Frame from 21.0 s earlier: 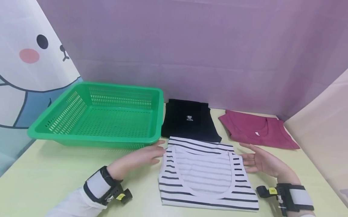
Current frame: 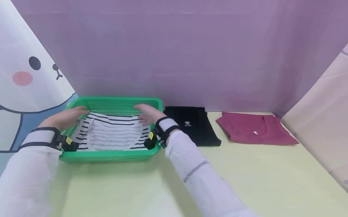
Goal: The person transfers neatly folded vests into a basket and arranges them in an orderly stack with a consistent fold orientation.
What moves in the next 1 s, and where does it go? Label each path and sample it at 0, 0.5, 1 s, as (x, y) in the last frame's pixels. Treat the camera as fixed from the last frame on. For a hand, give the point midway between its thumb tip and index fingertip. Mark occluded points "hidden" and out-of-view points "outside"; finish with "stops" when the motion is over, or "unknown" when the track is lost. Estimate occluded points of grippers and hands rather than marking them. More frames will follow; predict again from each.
right hand: (134, 106) (134, 103) (140, 102)

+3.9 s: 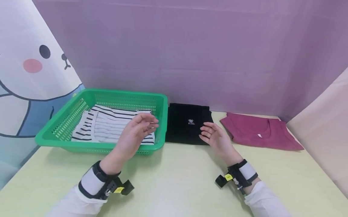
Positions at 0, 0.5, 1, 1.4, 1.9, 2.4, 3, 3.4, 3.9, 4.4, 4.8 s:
black vest with white logo: (190, 124) (190, 124) (190, 124) (190, 124) (190, 124) (190, 124) (190, 124) (190, 124) (193, 124) (200, 123) (209, 127)
left hand: (151, 121) (178, 124) (194, 120) (193, 119) (184, 117) (174, 117) (170, 117) (169, 117) (170, 121) (176, 121) (181, 120)
right hand: (208, 123) (219, 121) (225, 121) (224, 122) (223, 122) (220, 121) (217, 121) (213, 121) stops

